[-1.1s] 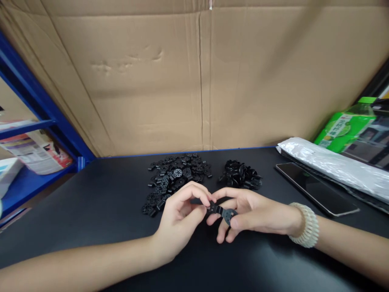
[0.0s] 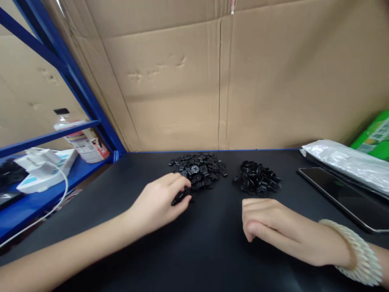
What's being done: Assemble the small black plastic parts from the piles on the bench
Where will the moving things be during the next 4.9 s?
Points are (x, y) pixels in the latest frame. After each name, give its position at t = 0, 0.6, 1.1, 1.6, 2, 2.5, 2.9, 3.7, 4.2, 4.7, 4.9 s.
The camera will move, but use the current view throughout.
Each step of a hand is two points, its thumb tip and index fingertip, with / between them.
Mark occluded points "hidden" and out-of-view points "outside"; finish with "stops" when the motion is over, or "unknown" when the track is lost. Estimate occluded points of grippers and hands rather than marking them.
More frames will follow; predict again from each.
black plastic hinged clip: hidden (186, 193) (232, 221) (236, 224) (238, 227) (238, 226) (239, 226) (241, 226) (235, 205) (264, 188) (264, 188)
left hand: (187, 195)/(191, 190) (189, 197)/(187, 188) (241, 237)/(243, 217) (244, 237)/(247, 223) (251, 241)/(249, 225) (248, 238)/(246, 229) (242, 233)/(248, 230) (239, 223)/(251, 223) (224, 199)/(228, 197) (229, 212)/(236, 197) (230, 217)/(240, 205)
right hand: (247, 226)/(255, 249) (231, 216)/(224, 217) (235, 219)/(237, 225) (239, 228)/(227, 224) (248, 239)/(228, 226) (247, 242)/(228, 227) (245, 240)/(231, 224) (243, 239)/(222, 213) (244, 229)/(223, 188) (267, 175)/(256, 159) (266, 175)/(253, 156)

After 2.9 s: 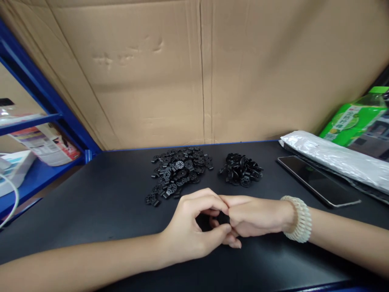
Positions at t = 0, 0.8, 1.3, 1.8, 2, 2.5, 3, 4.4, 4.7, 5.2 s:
black plastic hinged clip: (223, 218) (225, 219) (219, 198) (246, 179) (246, 179) hidden hidden hidden hidden hidden
black plastic hinged clip: hidden hidden hidden hidden hidden (149, 196) (153, 206) (223, 213) stops
left hand: (225, 225)/(231, 221) (222, 215)/(234, 214) (208, 193)/(212, 190) (213, 206)/(219, 190) (213, 211)/(223, 198) (157, 201)/(151, 194) (151, 211)/(152, 203) (229, 225)/(234, 211) (233, 224)/(238, 214) (232, 221)/(237, 214)
right hand: (228, 232)/(215, 218) (226, 231)/(205, 208) (228, 221)/(207, 182) (249, 166)/(239, 151) (248, 166)/(236, 148) (231, 204)/(239, 225) (223, 198)/(247, 220) (226, 224)/(219, 216) (234, 229)/(215, 213) (239, 226)/(222, 213)

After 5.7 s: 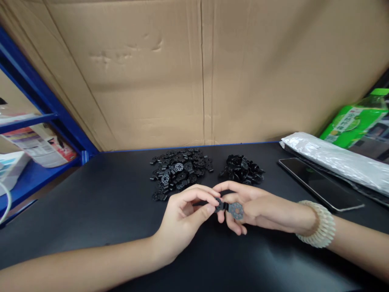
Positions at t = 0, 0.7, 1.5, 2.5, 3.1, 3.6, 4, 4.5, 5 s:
black plastic hinged clip: hidden hidden hidden hidden hidden hidden (216, 197) (220, 212) (220, 213)
left hand: (217, 207)/(222, 208) (219, 227)/(234, 244) (260, 186)/(233, 156) (178, 197)/(185, 191) (179, 201)/(183, 204) (220, 232)/(225, 236) (219, 206)/(219, 192) (226, 220)/(231, 210) (230, 221)/(229, 213)
right hand: (247, 226)/(216, 198) (251, 159)/(242, 153) (256, 160)/(248, 150) (251, 181)/(241, 177) (218, 207)/(214, 204) (210, 192)/(216, 206) (216, 201)/(212, 195) (226, 221)/(216, 198) (227, 223)/(208, 201)

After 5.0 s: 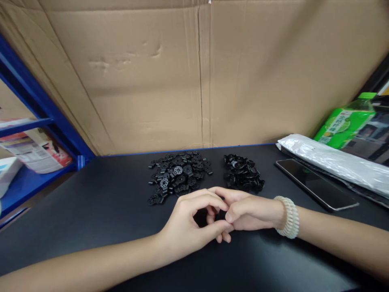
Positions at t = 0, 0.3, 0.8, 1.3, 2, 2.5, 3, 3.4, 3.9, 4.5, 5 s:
left hand: (230, 224)/(230, 215) (230, 226)/(231, 218) (228, 224)/(229, 217) (229, 227)/(227, 221) (216, 213)/(223, 215) (220, 222)/(233, 226) (225, 234)/(237, 235) (204, 209)/(209, 206) (179, 172)/(180, 164) (222, 213)/(230, 203) (222, 219)/(233, 209)
right hand: (227, 225)/(208, 204) (228, 226)/(199, 201) (231, 228)/(194, 197) (235, 230)/(207, 203) (248, 170)/(233, 151) (251, 162)/(237, 145) (246, 152)/(239, 149) (232, 188)/(228, 200) (213, 210)/(219, 215) (222, 196)/(217, 204) (228, 219)/(213, 207)

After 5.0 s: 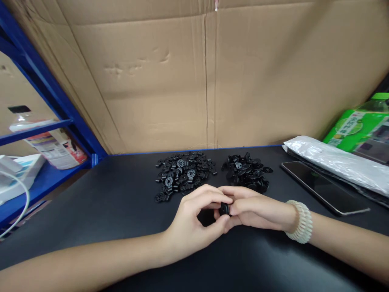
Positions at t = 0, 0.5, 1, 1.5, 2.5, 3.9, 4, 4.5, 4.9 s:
black plastic hinged clip: (224, 209) (225, 215) (226, 219) (228, 218) hidden hidden hidden hidden hidden
left hand: (225, 216)/(236, 207) (227, 220)/(234, 214) (226, 228)/(232, 223) (222, 224)/(227, 224) (219, 224)/(233, 215) (229, 221)/(232, 208) (227, 219)/(232, 208) (230, 221)/(238, 214) (231, 220)/(236, 212)
right hand: (231, 216)/(216, 205) (230, 220)/(218, 212) (232, 228)/(221, 216) (232, 227)/(218, 211) (250, 170)/(236, 157) (226, 211)/(220, 211) (228, 216)/(219, 211) (232, 221)/(220, 209) (232, 222)/(219, 210)

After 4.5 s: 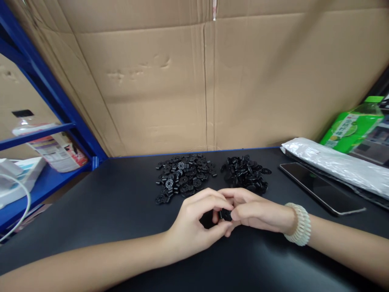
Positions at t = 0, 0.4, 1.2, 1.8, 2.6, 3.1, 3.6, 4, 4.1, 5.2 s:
black plastic hinged clip: (226, 215) (226, 215) (227, 219) (234, 222) (227, 213) (231, 214) (247, 161) hidden hidden hidden
left hand: (230, 222)/(238, 214) (231, 220)/(236, 213) (234, 228)/(234, 222) (228, 223)/(226, 226) (228, 216)/(221, 214) (224, 221)/(231, 231) (221, 217)/(233, 211) (224, 222)/(231, 213) (226, 225)/(230, 213) (209, 191)/(212, 194)
right hand: (232, 221)/(220, 210) (232, 222)/(219, 211) (235, 225)/(220, 214) (232, 223)/(216, 215) (223, 202)/(211, 207) (223, 190)/(213, 197) (244, 169)/(241, 158) (242, 165)/(237, 160) (240, 166)/(234, 164) (220, 198)/(217, 185)

